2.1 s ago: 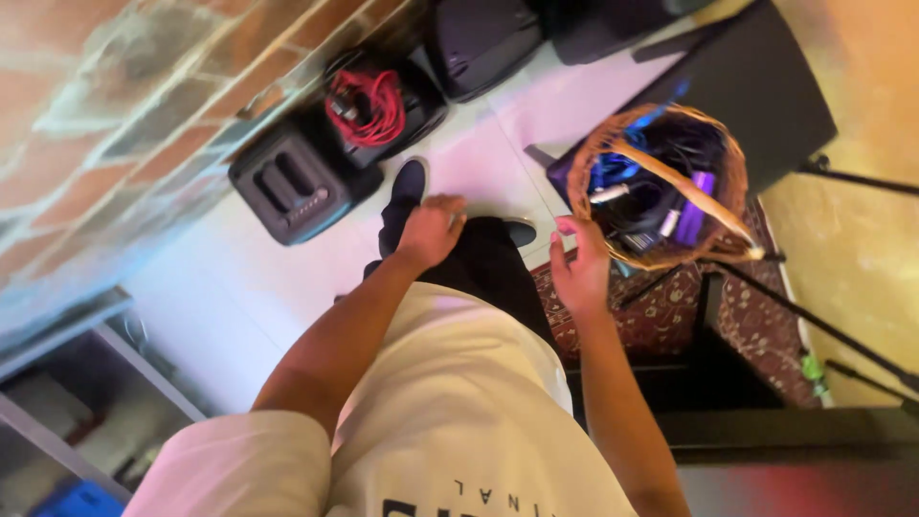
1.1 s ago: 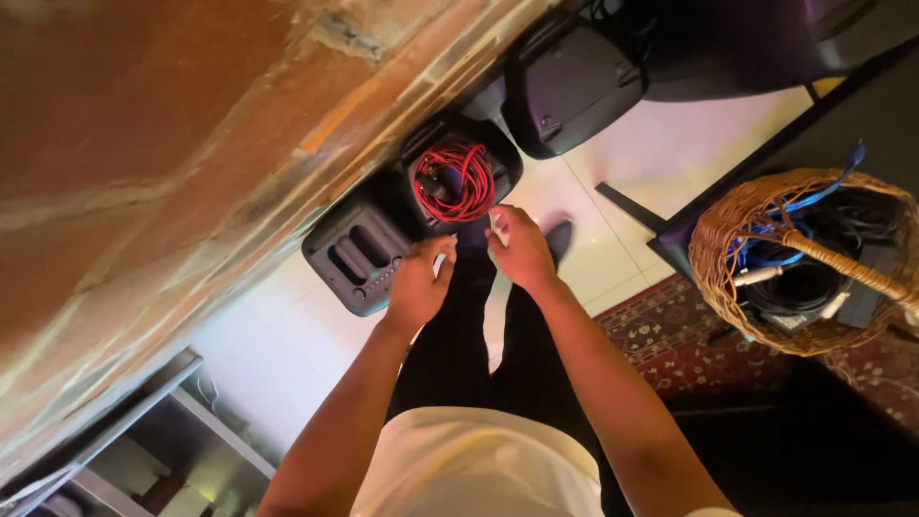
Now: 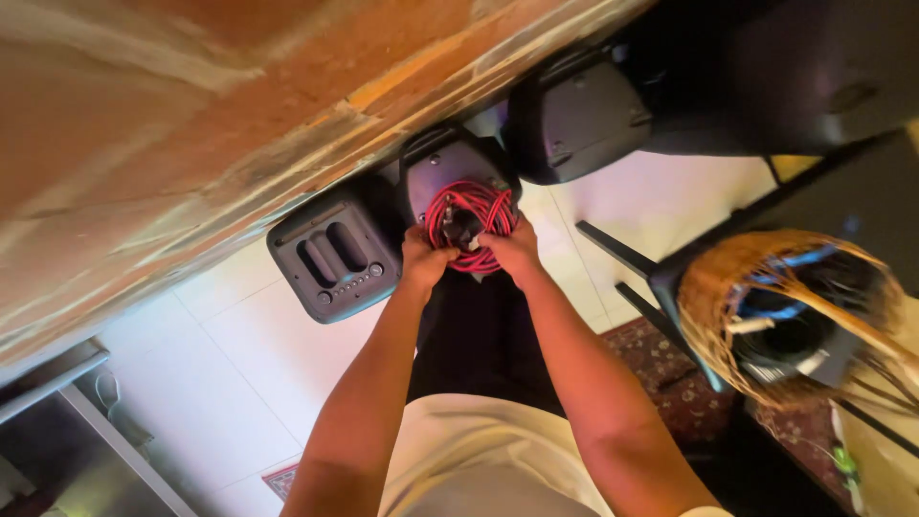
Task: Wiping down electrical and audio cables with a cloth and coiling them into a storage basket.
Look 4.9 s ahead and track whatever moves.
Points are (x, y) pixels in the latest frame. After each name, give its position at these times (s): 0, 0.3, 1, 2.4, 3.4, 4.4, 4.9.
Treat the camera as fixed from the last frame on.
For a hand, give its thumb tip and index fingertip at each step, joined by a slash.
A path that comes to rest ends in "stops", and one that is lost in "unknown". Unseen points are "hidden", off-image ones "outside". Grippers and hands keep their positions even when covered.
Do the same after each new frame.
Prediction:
red and black audio cable: (470, 224) (499, 256) (639, 373) outside outside outside outside
left hand: (456, 250)/(436, 226) (480, 270)/(439, 234) (604, 377)/(631, 320) (654, 424)/(654, 345) outside/(748, 487) outside outside
right hand: (480, 237)/(492, 208) (512, 278)/(523, 240) (767, 387)/(715, 336) outside outside outside outside

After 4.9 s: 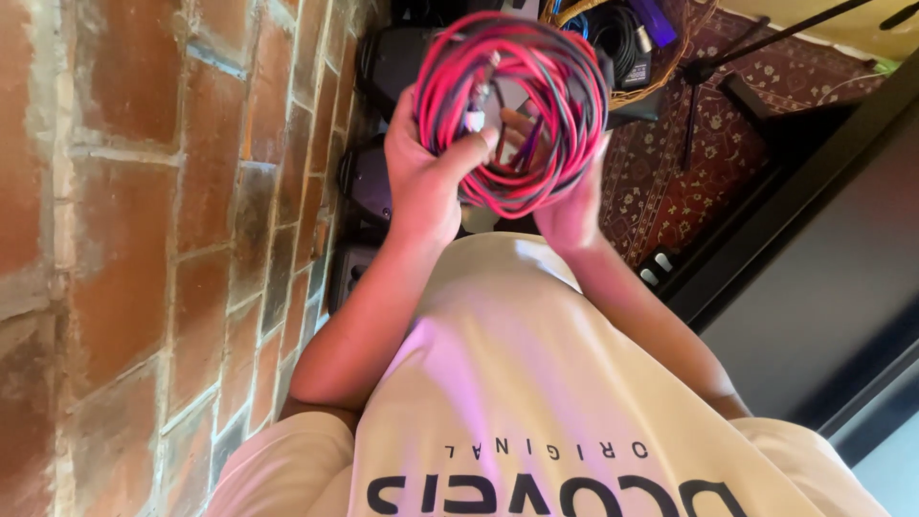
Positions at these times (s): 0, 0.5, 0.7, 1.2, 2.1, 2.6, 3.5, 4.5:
red and black audio cable: (513, 115) (487, 84) (463, 76) (450, 68) (530, 190) (584, 173) (563, 97) (678, 96)
left hand: (488, 135)/(458, 90) (419, 83)/(425, 77) (391, 77)/(398, 63) (350, 73)/(409, 34) (510, 149)/(544, 79) (600, 96)/(615, 52) (632, 203)/(639, 179) (711, 150)/(718, 98)
right hand: (603, 137)/(546, 101) (483, 201)/(470, 186) (514, 180)/(494, 180) (519, 174)/(517, 169) (587, 220)/(588, 223) (610, 208)/(624, 197) (771, 112)/(730, 71) (660, 201)/(641, 194)

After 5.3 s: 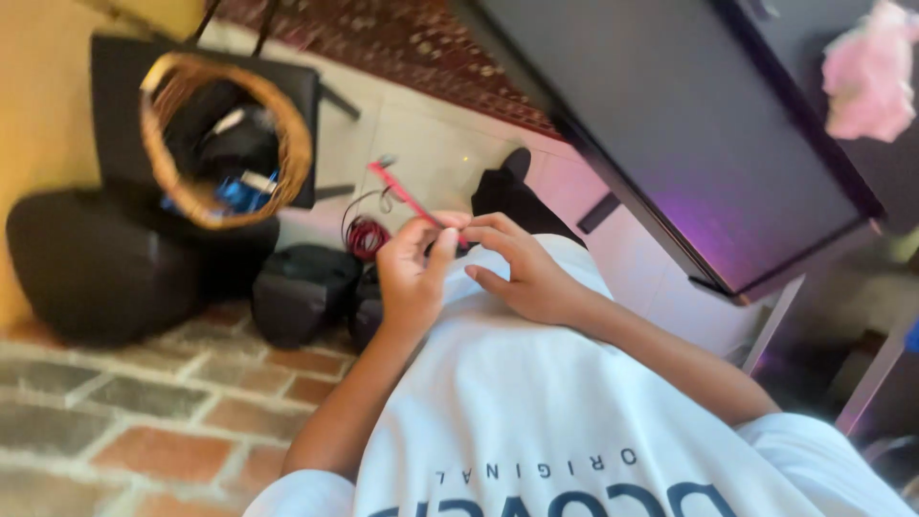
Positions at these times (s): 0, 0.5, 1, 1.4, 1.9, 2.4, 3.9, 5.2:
red and black audio cable: (369, 237) (493, 209) (548, 173) (477, 199) (299, 310) (292, 357) (319, 315) (316, 315)
pale pink cloth: (870, 75) (870, 75) (875, 28) (714, 105) (394, 222) (309, 242) (334, 164) (355, 162)
left hand: (455, 233)/(460, 222) (574, 177)/(580, 154) (661, 179)/(626, 124) (587, 180)/(566, 134) (403, 256)/(410, 246) (350, 278)/(352, 279) (456, 288)/(459, 314) (447, 295)/(453, 304)
right hand: (469, 273)/(455, 237) (683, 163)/(702, 135) (833, 60)/(896, 23) (758, 77)/(701, 69) (388, 155)/(350, 212) (255, 186)/(274, 234) (285, 111)/(296, 165) (289, 78)/(322, 141)

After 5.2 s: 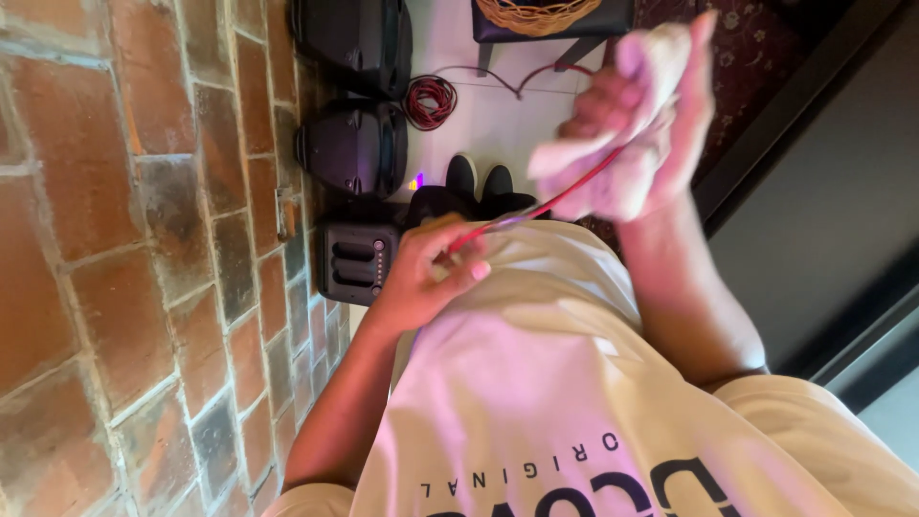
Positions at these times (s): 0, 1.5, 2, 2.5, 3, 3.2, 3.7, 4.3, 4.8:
red and black audio cable: (429, 102) (457, 111) (438, 113) (432, 108) (438, 106) (434, 107) (429, 103) (417, 99) (406, 112)
pale pink cloth: (625, 126) (547, 181) (587, 138) (690, 76) (623, 140) (558, 180) (561, 168) (689, 99) (555, 177)
left hand: (487, 257)/(472, 261) (533, 236)/(530, 232) (504, 242)/(484, 267) (462, 300)/(438, 318) (532, 270)/(519, 261) (539, 218)/(531, 250) (511, 247)/(484, 270) (458, 276)/(426, 293) (562, 249)/(530, 237)
right hand: (717, 35)/(656, 88) (582, 156)/(549, 150) (660, 52)/(607, 87) (770, 19)/(729, 61) (708, 82)/(638, 126) (603, 140)/(565, 136) (629, 85)/(565, 128) (808, 40)/(727, 100) (609, 147)/(585, 123)

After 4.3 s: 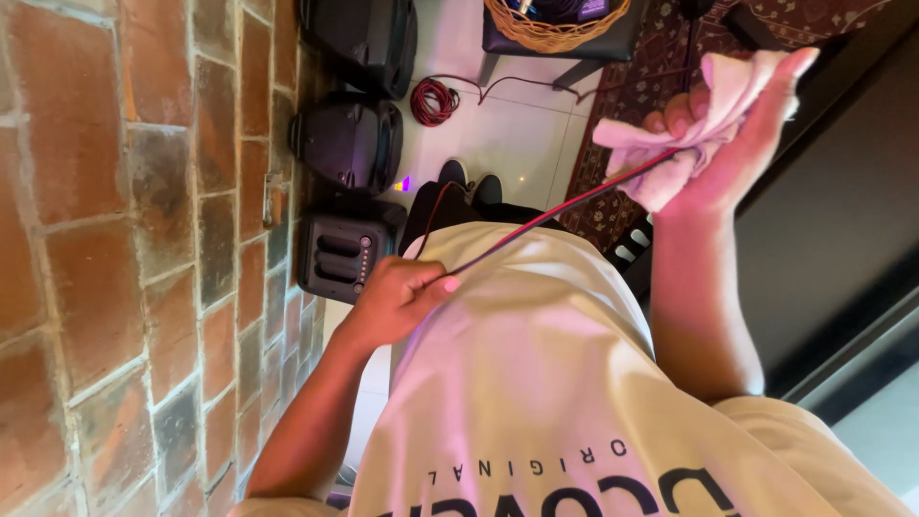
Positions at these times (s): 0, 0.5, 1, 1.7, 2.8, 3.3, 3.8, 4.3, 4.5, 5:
red and black audio cable: (434, 101) (429, 111) (435, 108) (435, 106) (434, 107) (436, 110) (442, 115) (453, 117) stops
pale pink cloth: (689, 129) (570, 188) (592, 168) (667, 135) (594, 160) (708, 131) (654, 160) (596, 199) (602, 190) (625, 176)
left hand: (456, 278)/(422, 293) (565, 259)/(534, 245) (529, 252)/(495, 270) (442, 266)/(427, 277) (502, 242)/(484, 256) (467, 284)/(442, 299) (504, 285)/(487, 287) (568, 237)/(550, 241) (564, 238)/(549, 243) (521, 274)/(496, 283)
right hand: (800, 87)/(723, 134) (626, 163)/(601, 139) (665, 94)/(596, 126) (775, 65)/(709, 89) (676, 85)/(615, 115) (828, 64)/(748, 107) (752, 96)/(689, 147) (679, 154)/(595, 189) (689, 125)/(620, 162) (721, 108)/(664, 132)

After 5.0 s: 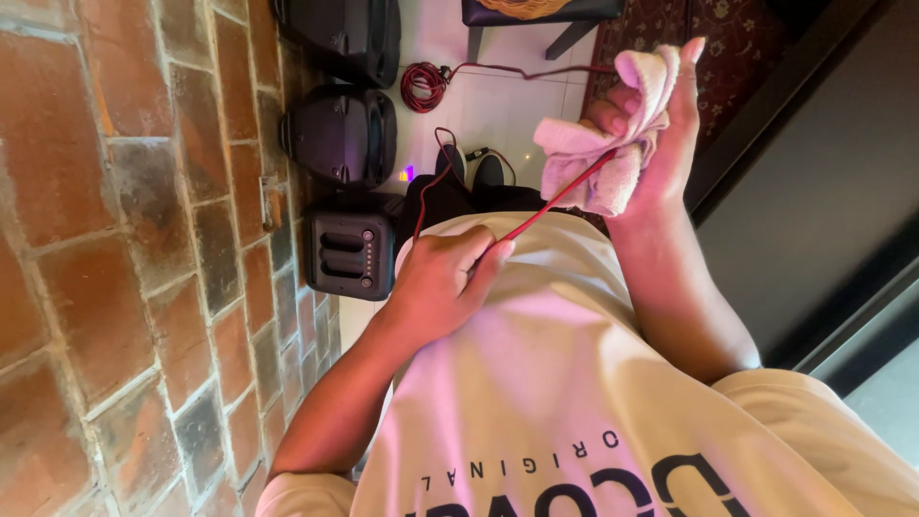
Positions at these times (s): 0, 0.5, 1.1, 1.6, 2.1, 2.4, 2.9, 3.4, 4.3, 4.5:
red and black audio cable: (424, 86) (420, 87) (416, 94) (417, 95) (421, 93) (426, 92) (433, 90) (451, 88) (507, 89) (534, 95)
pale pink cloth: (613, 135) (658, 104) (576, 140) (583, 139) (597, 124) (621, 103) (552, 139) (556, 162) (629, 121) (639, 123)
left hand: (507, 250)/(484, 262) (475, 269)/(450, 283) (545, 222)/(534, 216) (535, 212)/(532, 201) (468, 250)/(443, 262) (442, 264)/(416, 277) (539, 182)/(531, 198) (521, 210)/(511, 223) (437, 279)/(410, 302) (416, 283)/(392, 304)
right hand: (711, 47)/(650, 81) (766, 37)/(695, 63) (670, 79)/(610, 97) (665, 44)/(595, 106) (674, 33)/(636, 79) (712, 24)/(654, 60) (607, 73)/(533, 92) (613, 75)/(564, 118) (713, 44)/(664, 88) (733, 45)/(680, 73)

